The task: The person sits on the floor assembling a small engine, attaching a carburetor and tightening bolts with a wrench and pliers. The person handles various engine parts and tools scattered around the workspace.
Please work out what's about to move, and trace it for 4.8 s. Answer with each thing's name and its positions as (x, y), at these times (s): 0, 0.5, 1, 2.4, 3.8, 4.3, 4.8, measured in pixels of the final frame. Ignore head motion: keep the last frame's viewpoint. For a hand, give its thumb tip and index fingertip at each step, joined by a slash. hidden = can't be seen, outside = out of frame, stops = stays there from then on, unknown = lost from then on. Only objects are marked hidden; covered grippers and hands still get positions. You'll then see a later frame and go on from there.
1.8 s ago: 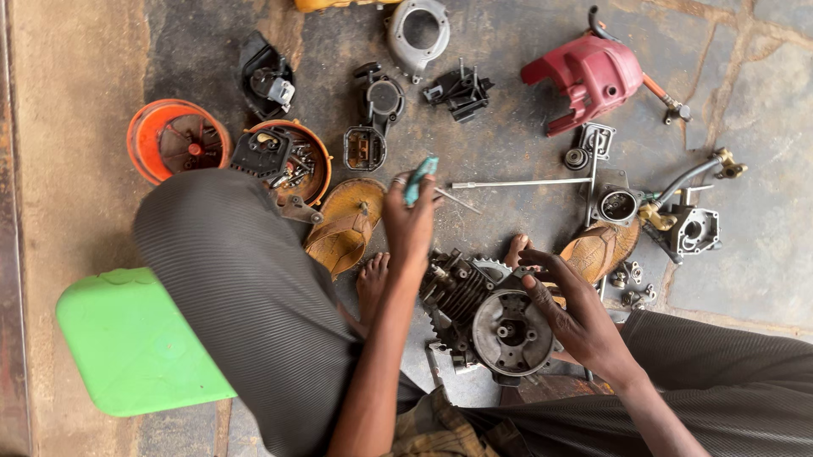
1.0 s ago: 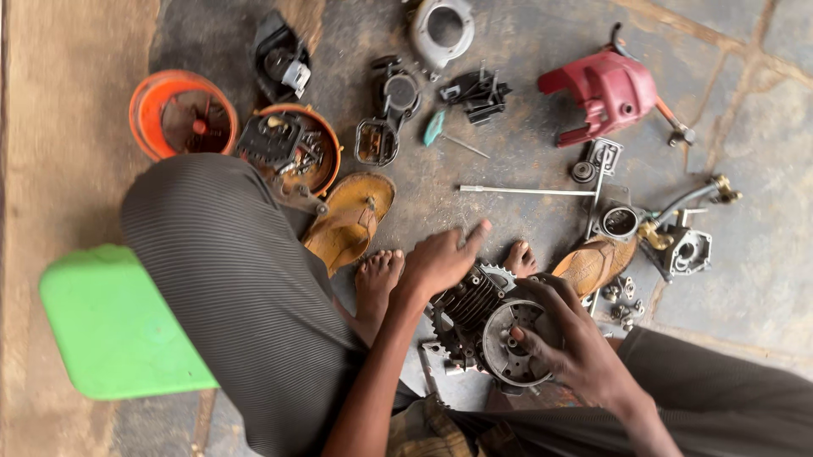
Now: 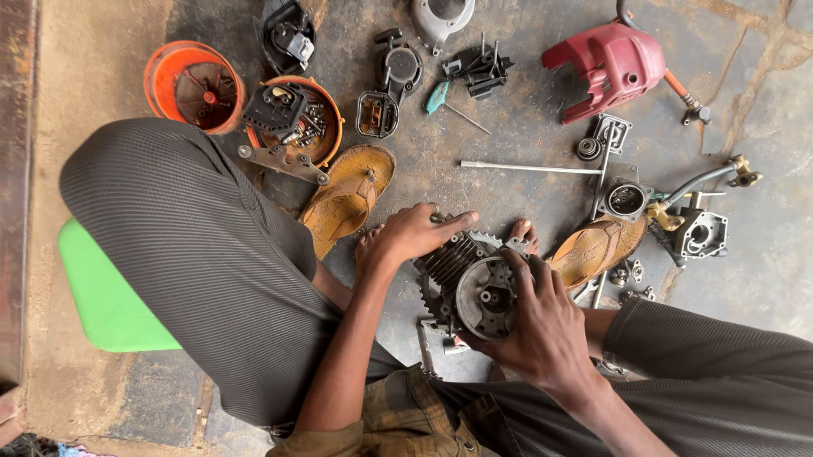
small engine block with flywheel: (474, 284) (515, 282) (518, 254) (496, 255) (503, 286) (492, 283) (496, 253)
left hand: (475, 222)/(439, 245) (471, 188)/(429, 230) (484, 231)/(482, 203) (480, 180)/(488, 187) (463, 204)/(473, 216) (445, 211)/(411, 219) (509, 161)/(475, 188)
right hand: (467, 342)/(512, 246) (545, 349)/(586, 246) (604, 278)/(571, 254) (497, 339)/(536, 240) (499, 350)/(546, 263) (474, 342)/(544, 255) (478, 338)/(531, 289)

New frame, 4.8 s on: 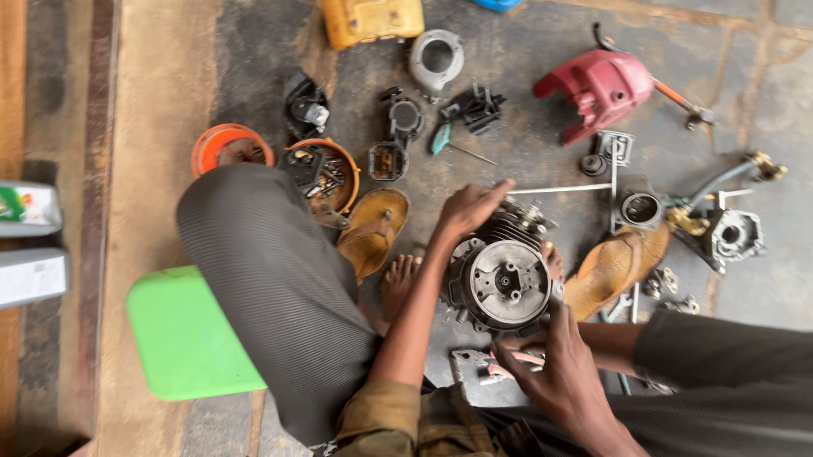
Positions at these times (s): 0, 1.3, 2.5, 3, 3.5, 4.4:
small engine block with flywheel: (506, 269) hidden (579, 334) (551, 293) (526, 275) (537, 263)
black and silver carburetor: (310, 113) (305, 108) (604, 255) (602, 233) (609, 231) (656, 226)
left hand: (508, 186)/(482, 214) (318, 123)/(292, 99) (636, 297)/(624, 250) (581, 326)/(564, 212) (506, 340)/(538, 247) (551, 325)/(544, 226)

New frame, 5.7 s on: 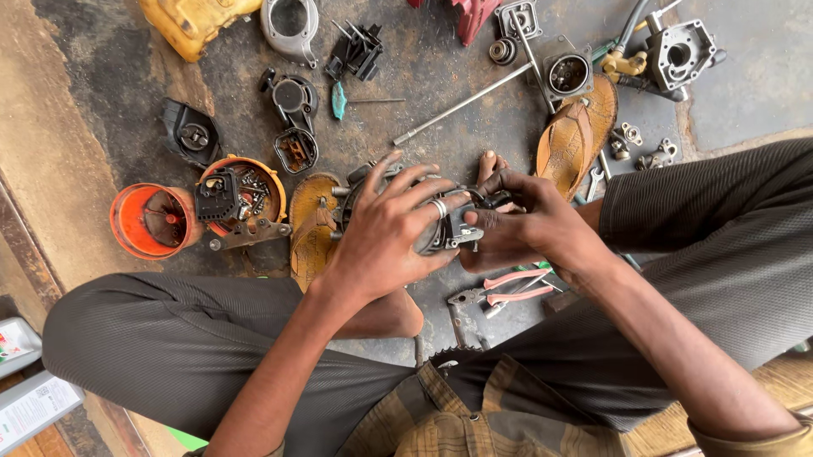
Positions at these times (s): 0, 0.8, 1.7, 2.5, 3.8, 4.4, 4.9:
small engine block with flywheel: (396, 209) (390, 199) (390, 183) (391, 182) (390, 190) (389, 190) (389, 197)
black and silver carburetor: (465, 221) (458, 210) (449, 191) (444, 192) stops
left hand: (451, 255)/(459, 197) (437, 242)/(443, 190) (428, 206)/(428, 173) (435, 206)/(426, 174) (418, 206)/(432, 157) (419, 207)/(433, 158) (416, 211)/(426, 154)
right hand: (484, 223)/(479, 196) (471, 203)/(475, 196) (466, 211)/(456, 196) (459, 210)/(449, 199) (456, 208)/(445, 198) (456, 203)/(445, 193) (456, 203)/(452, 189)

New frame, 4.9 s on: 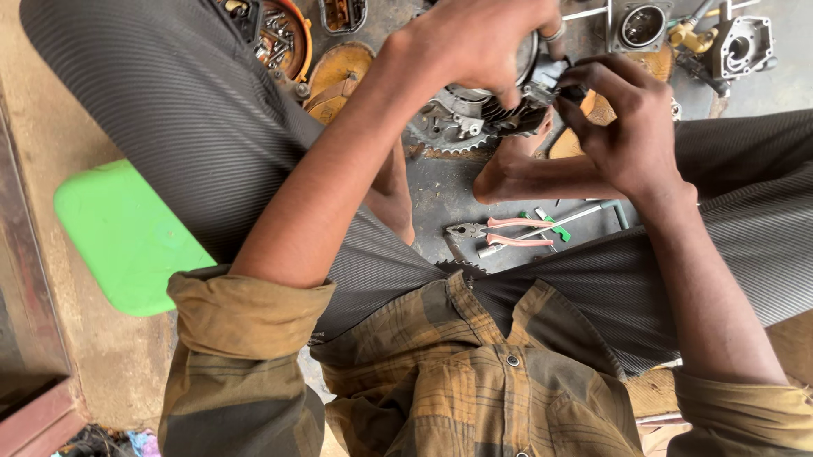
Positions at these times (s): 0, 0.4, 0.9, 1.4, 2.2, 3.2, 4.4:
small engine block with flywheel: (489, 70) (497, 75) (523, 75) (525, 69) (501, 67) (490, 67) (483, 68)
black and silver carburetor: (551, 79) (561, 81) (622, 73) (620, 69) (569, 86) (545, 89) (542, 84)
left hand: (505, 102)/(549, 36) (502, 114)/(561, 54) (480, 109)/(558, 45) (492, 114)/(554, 40) (536, 126)/(577, 48) (510, 113)/(548, 59) (518, 97)/(544, 55)
right hand: (563, 103)/(571, 81) (545, 115)/(572, 56) (605, 107)/(641, 47) (604, 103)/(646, 43) (574, 119)/(587, 67) (564, 101)/(563, 86) (554, 100)/(558, 94)

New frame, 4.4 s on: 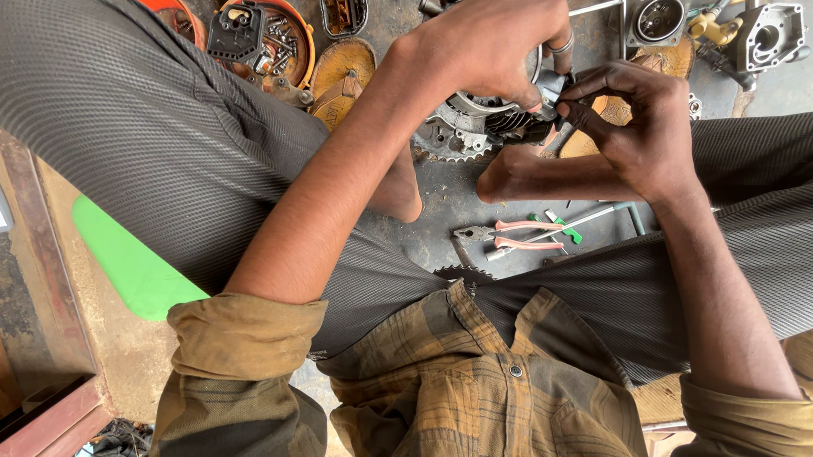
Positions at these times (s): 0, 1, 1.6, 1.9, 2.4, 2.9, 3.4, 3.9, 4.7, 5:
black and silver carburetor: (551, 91) (548, 88) (543, 86) (542, 88) (542, 84) (542, 83) (539, 85) (545, 88) (547, 99) (543, 110)
left hand: (527, 105)/(553, 61) (520, 108)/(558, 58) (511, 94)/(552, 55) (519, 101)/(545, 56) (519, 102)/(547, 50) (503, 94)/(547, 52) (487, 110)/(533, 48) (525, 111)/(541, 61) (517, 115)/(537, 75) (516, 123)/(531, 84)
right hand: (565, 108)/(569, 101) (563, 108)/(570, 97) (561, 110)/(567, 96) (556, 107)/(566, 96) (559, 102)/(560, 87) (557, 101)/(561, 91) (562, 103)/(564, 92) (576, 104)/(572, 77) (554, 106)/(576, 113) (594, 137)/(633, 117)

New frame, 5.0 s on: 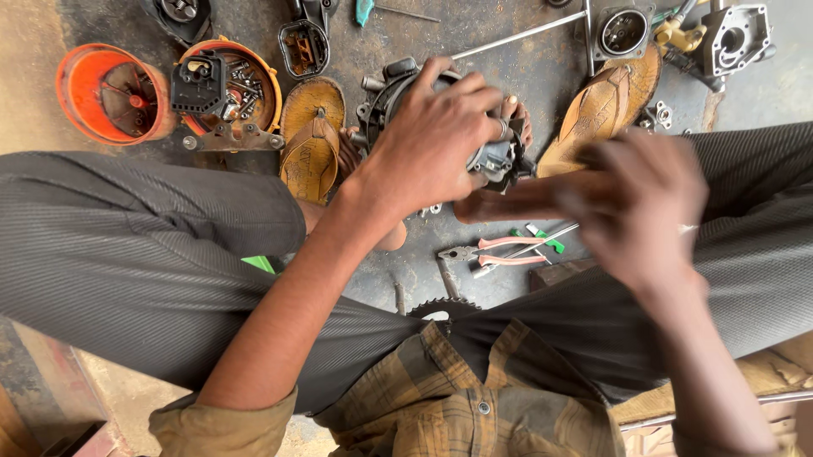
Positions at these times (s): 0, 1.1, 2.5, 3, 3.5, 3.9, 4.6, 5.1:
thin metal hex wrench: hidden hidden (540, 157) (536, 163) (526, 166) (525, 170) (537, 170) (532, 173)
left hand: (474, 173)/(484, 136) (471, 186)/(488, 153) (469, 172)/(481, 164) (471, 186)/(484, 162) (467, 181)/(481, 160) stops
right hand: (547, 190)/(581, 169) (543, 210)/(541, 193) (576, 203)/(533, 159) (570, 204)/(525, 167) (543, 195)/(527, 161) (527, 173)/(529, 173) (592, 202)/(554, 176) (592, 209)/(543, 172)

